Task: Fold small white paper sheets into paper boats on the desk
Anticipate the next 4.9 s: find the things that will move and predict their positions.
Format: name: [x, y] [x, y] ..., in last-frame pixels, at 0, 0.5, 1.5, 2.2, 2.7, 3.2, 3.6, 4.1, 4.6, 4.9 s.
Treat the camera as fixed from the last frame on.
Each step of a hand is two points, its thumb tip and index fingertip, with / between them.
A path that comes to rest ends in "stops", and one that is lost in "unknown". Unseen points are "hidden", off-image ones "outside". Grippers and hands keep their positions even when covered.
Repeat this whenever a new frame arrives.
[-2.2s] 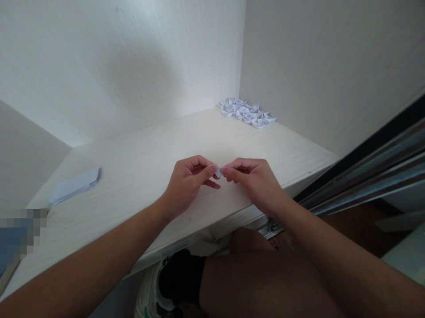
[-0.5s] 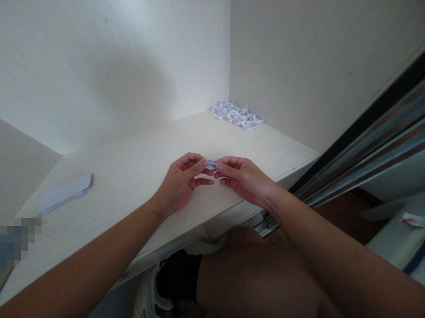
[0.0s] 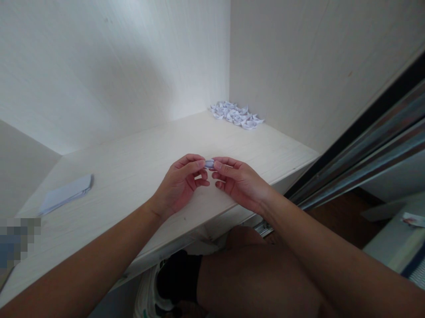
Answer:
small white folded paper boat: [209, 163] [208, 163] [211, 169] [211, 170] [212, 174] [210, 172] stops
left hand: [206, 162]/[203, 161] [205, 161]/[201, 159] [208, 172]/[205, 164] [208, 173]/[203, 166] [209, 178]/[205, 170] [209, 177]/[204, 167] [210, 175]/[204, 166] stops
right hand: [212, 163]/[213, 161] [213, 160]/[216, 159] [215, 171]/[216, 164] [215, 173]/[214, 164] [213, 177]/[215, 170] [213, 176]/[211, 169] [212, 173]/[210, 166] [210, 176]/[211, 166] [212, 176]/[210, 171] [214, 174]/[211, 170]

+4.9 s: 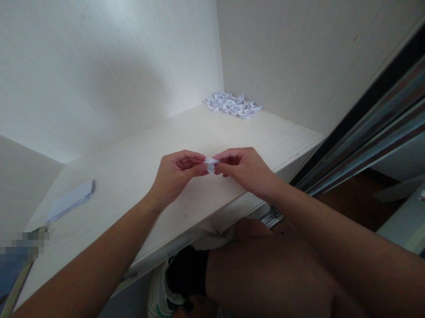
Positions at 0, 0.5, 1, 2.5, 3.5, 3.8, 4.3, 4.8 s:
small white folded paper boat: [211, 164] [210, 165] [208, 168] [215, 165] [213, 171] [211, 171] [210, 177] [214, 181]
left hand: [210, 167]/[204, 160] [211, 167]/[204, 156] [209, 165]/[206, 157] [214, 174]/[211, 175] [210, 172]/[212, 170] [210, 172]/[209, 173] [208, 177]/[211, 176] [209, 178]/[210, 182]
right hand: [212, 168]/[208, 164] [211, 166]/[209, 165] [206, 171]/[209, 171] [214, 166]/[212, 165] [206, 176]/[210, 170] [205, 177]/[211, 172] [206, 180]/[211, 178] [216, 186]/[219, 181]

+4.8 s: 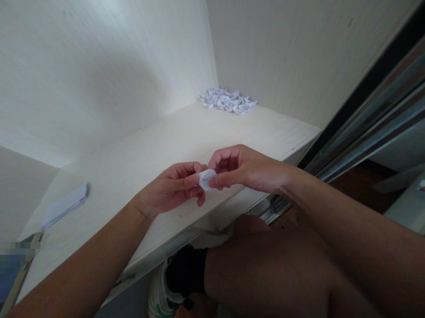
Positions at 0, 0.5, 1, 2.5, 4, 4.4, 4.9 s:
small white folded paper boat: [207, 179] [205, 188] [206, 200] [203, 156] [197, 159] [206, 168] [208, 170]
left hand: [201, 177]/[203, 181] [193, 189]/[195, 192] [193, 203]/[195, 203] [205, 162]/[205, 149] [205, 161]/[199, 142] [210, 175]/[206, 148] [209, 175]/[208, 152]
right hand: [208, 185]/[211, 179] [212, 189]/[212, 181] [214, 195]/[210, 189] [199, 154]/[202, 159] [196, 151]/[203, 158] [204, 158]/[208, 164] [206, 162]/[209, 165]

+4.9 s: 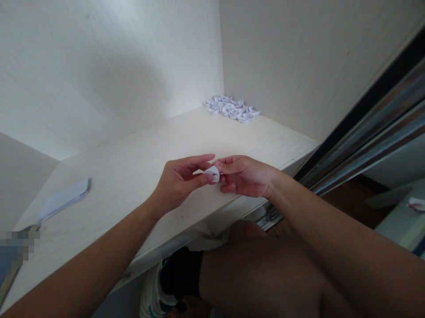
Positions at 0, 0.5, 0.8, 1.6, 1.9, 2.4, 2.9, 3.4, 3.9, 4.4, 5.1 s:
small white folded paper boat: [212, 174] [211, 164] [212, 167] [210, 170] [211, 168] [210, 166] [206, 162] [202, 160] [198, 160] stops
left hand: [213, 179]/[214, 157] [207, 166]/[208, 151] [207, 164]/[212, 158] [214, 170]/[214, 166] [212, 169]/[210, 167] [205, 161]/[206, 157] [211, 162]/[207, 163] [205, 158]/[202, 157] [206, 160]/[201, 159] [200, 160]/[200, 160] [202, 159]/[201, 158]
right hand: [211, 167]/[214, 169] [213, 164]/[209, 152] [212, 173]/[208, 167] [205, 175]/[208, 177] [204, 173]/[208, 174] [215, 173]/[210, 169] [207, 163]/[209, 167] [204, 157]/[204, 155] [199, 159]/[201, 157] [201, 158]/[201, 158] [203, 160]/[201, 160]

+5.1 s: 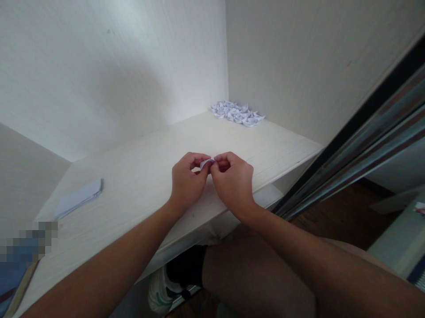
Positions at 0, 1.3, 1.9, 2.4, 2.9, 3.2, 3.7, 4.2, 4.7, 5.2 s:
small white folded paper boat: [208, 163] [221, 173] [222, 182] [222, 173] [217, 161] [218, 163] [219, 162] [218, 162] [220, 171] [219, 176]
left hand: [211, 161]/[210, 160] [223, 174]/[216, 178] [223, 182]/[215, 187] [220, 175]/[219, 177] [215, 166]/[215, 169] [214, 167]/[215, 170] [215, 165]/[212, 166] [216, 165]/[212, 163] [221, 175]/[215, 177] [218, 179]/[212, 182]
right hand: [213, 162]/[211, 162] [224, 173]/[226, 177] [222, 185]/[231, 187] [226, 173]/[230, 177] [225, 162]/[222, 164] [219, 165]/[222, 164] [220, 164]/[228, 160] [224, 164]/[220, 164] [220, 174]/[227, 176] [220, 177]/[226, 180]

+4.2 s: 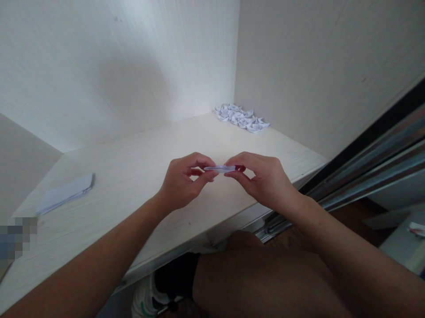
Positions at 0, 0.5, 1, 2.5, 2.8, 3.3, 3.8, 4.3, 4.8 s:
small white folded paper boat: [220, 169] [222, 178] [221, 184] [220, 173] [221, 171] [219, 175] [221, 170] [216, 169] [220, 174]
left hand: [219, 172]/[215, 169] [223, 182]/[216, 184] [221, 187]/[213, 190] [219, 178]/[214, 180] [218, 176]/[215, 178] [219, 179]/[211, 172] [222, 171]/[211, 163] [220, 170]/[211, 154] [220, 171]/[218, 166]
right hand: [227, 171]/[224, 171] [223, 182]/[229, 183] [223, 186]/[229, 189] [226, 173]/[223, 177] [224, 173]/[226, 166] [220, 177]/[221, 173] [223, 172]/[224, 173] [217, 172]/[217, 172] [220, 177]/[221, 173]

